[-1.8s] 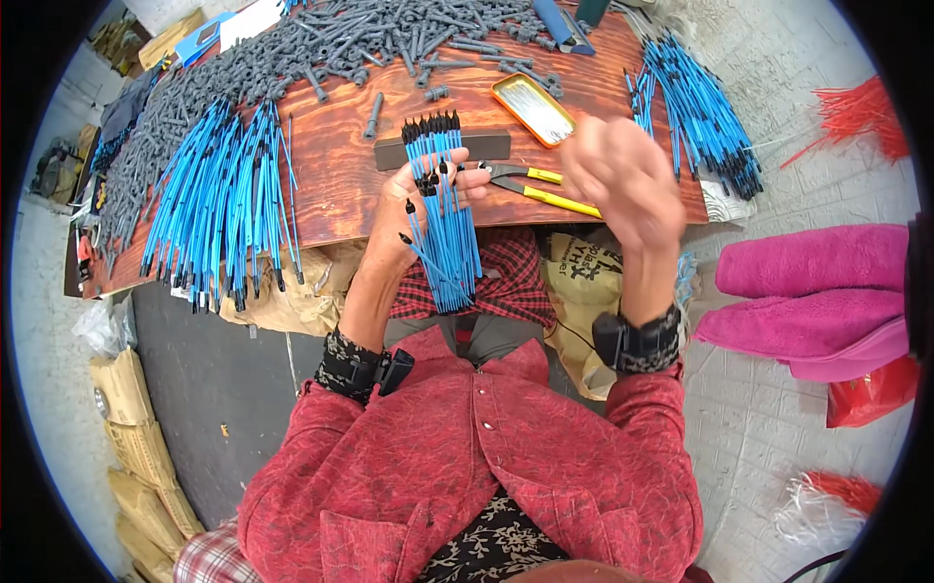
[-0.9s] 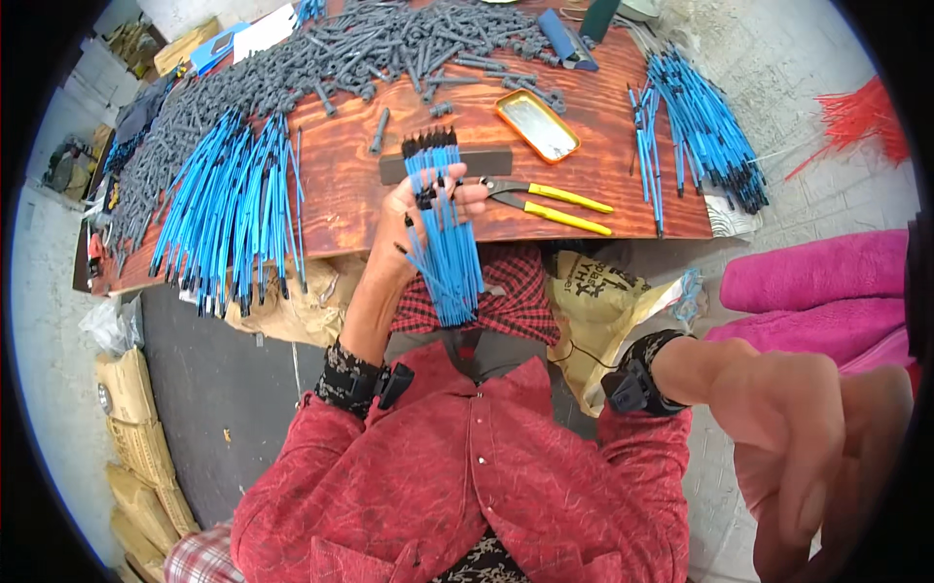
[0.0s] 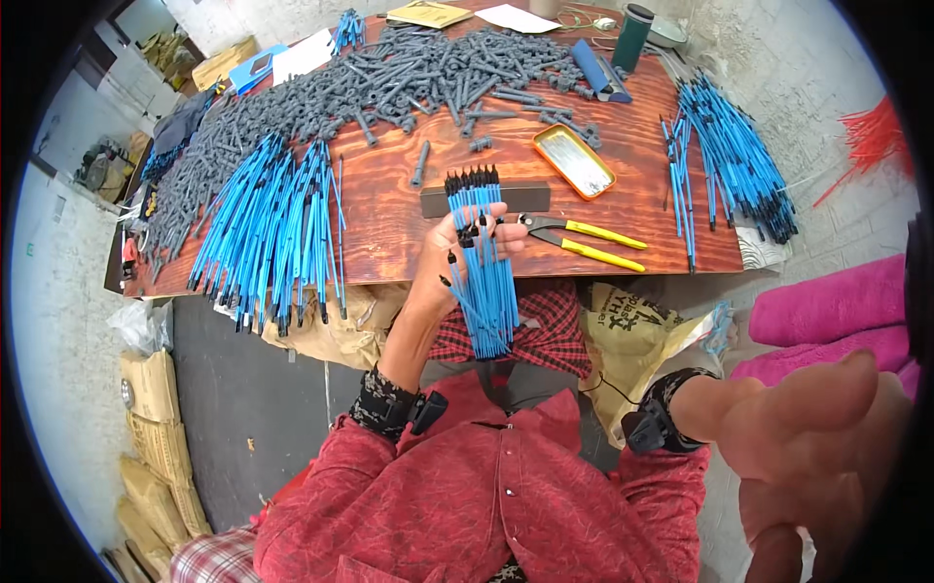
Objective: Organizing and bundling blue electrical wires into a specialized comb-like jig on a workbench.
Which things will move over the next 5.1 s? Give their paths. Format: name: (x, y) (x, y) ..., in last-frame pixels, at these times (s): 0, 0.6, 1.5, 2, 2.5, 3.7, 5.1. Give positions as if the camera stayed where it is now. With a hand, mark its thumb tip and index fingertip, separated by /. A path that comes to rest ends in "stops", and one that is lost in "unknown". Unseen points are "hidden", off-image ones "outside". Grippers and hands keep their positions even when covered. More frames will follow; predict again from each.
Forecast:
left hand: (483, 215)/(501, 206) (484, 213)/(504, 200) (487, 214)/(502, 202) (478, 210)/(506, 204) (487, 221)/(502, 206) (511, 229)/(528, 216) (517, 234)/(531, 222)
right hand: (805, 555)/(813, 555) (813, 546)/(818, 546) (819, 550)/(816, 554) (816, 549)/(811, 556) (698, 296)/(687, 303) (544, 199)/(528, 186) (549, 199)/(537, 187)

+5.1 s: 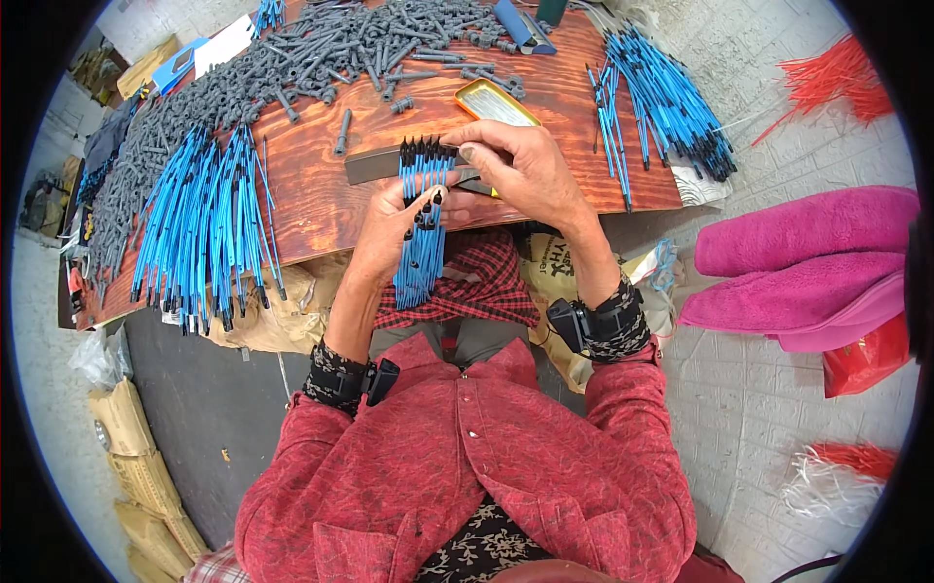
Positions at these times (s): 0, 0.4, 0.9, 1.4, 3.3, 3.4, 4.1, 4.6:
right hand: (470, 150)/(457, 139) (468, 151)/(454, 144) (468, 152)/(454, 141) (464, 154)/(451, 140) (455, 162)/(449, 154) stops

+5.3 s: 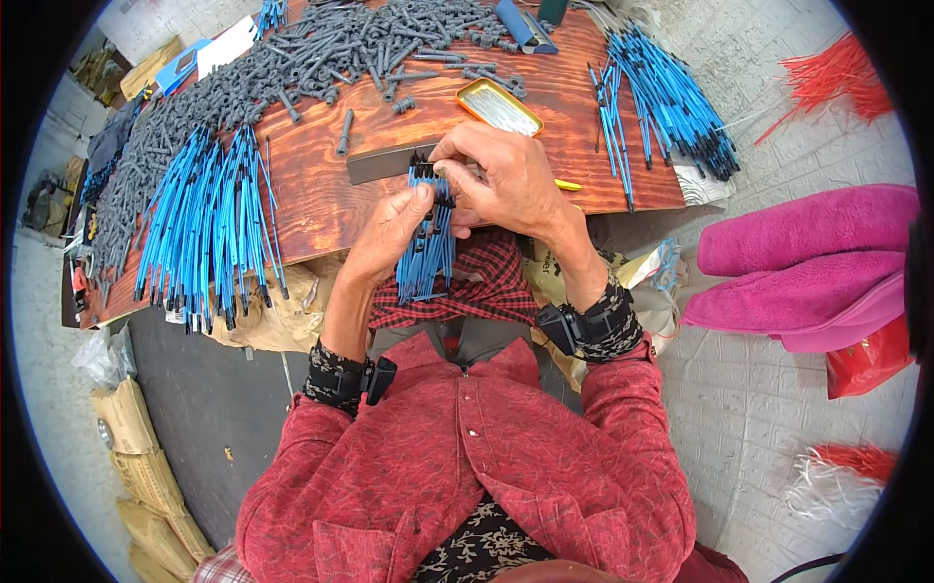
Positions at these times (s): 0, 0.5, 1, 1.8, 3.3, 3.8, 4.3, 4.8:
thin metal pin: hidden hidden (403, 192) (420, 213) (422, 202) stops
left hand: (427, 179)/(460, 201) (438, 197)/(454, 207) (430, 216)/(451, 201) (450, 229)/(467, 211) stops
right hand: (449, 168)/(449, 157) (425, 171)/(422, 157) (489, 134)/(451, 153) (495, 110)/(502, 111) (494, 177)/(473, 170) (491, 169)/(471, 164) (483, 174)/(464, 164) (473, 178)/(459, 170)

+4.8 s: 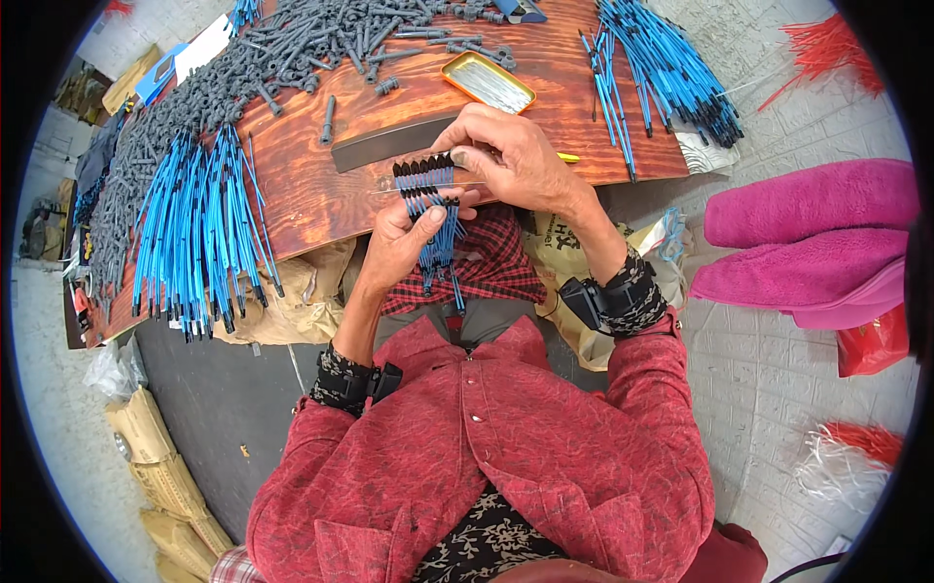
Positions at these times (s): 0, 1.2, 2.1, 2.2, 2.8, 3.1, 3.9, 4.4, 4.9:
left hand: (442, 210)/(461, 192) (439, 213)/(457, 196) (446, 215)/(461, 200) (445, 216)/(457, 199) (446, 214)/(457, 196) (444, 215)/(453, 195) (446, 215)/(454, 210) stops
right hand: (461, 157)/(445, 149) (450, 168)/(431, 157) (453, 174)/(428, 156) (452, 174)/(427, 156) (457, 169)/(435, 156) (449, 176)/(429, 158) (452, 175)/(426, 160) (440, 174)/(419, 158) (426, 171)/(412, 163)

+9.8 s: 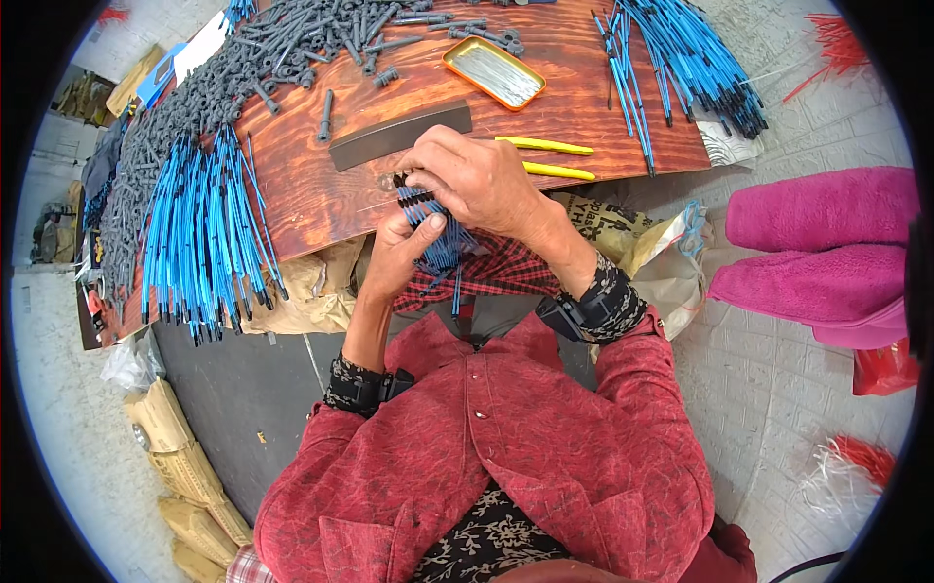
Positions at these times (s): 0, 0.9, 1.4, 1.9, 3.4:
bundle of blue rods with black tips: (435, 227) (429, 229) (401, 244) (410, 293) (395, 239)
left hand: (440, 219)/(452, 216) (428, 222)/(446, 203) (357, 240)/(377, 221) (362, 283)/(374, 281) (382, 211)/(388, 208)
right hand: (419, 182)/(414, 167) (474, 186)/(445, 153) (421, 293)/(397, 247) (418, 318)/(422, 288) (436, 276)/(421, 248)

